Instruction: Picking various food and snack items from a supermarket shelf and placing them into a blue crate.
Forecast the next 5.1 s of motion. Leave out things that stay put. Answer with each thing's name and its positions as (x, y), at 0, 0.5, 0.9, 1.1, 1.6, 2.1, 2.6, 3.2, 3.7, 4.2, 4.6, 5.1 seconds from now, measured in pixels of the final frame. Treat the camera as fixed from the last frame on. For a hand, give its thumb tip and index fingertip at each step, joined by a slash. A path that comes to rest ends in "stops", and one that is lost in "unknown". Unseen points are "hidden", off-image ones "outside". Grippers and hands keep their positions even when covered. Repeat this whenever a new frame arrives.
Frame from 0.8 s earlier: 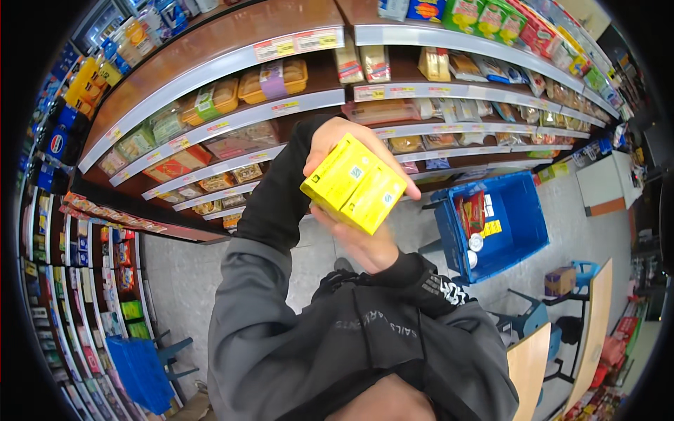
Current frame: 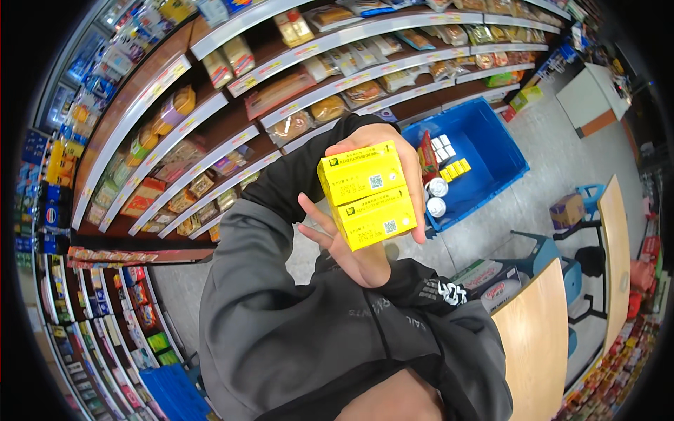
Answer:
pair of yellow drink cartons: (368, 195) (442, 175) (460, 135) (455, 125) (437, 117) (461, 128) (499, 143) (499, 150) (476, 157) (474, 154) (479, 158) (461, 166)
left hand: (312, 151)/(421, 234) (411, 120)/(485, 218) (430, 85)/(490, 187) (424, 78)/(484, 173) (411, 75)/(465, 145) (451, 87)/(489, 159) (494, 106)/(518, 174) (502, 124)/(516, 175) (481, 136)/(489, 170) (476, 162)/(477, 146) (474, 165)/(482, 145) (462, 170)/(464, 157)
right hand: (355, 238)/(332, 187) (420, 208)/(403, 164) unknown

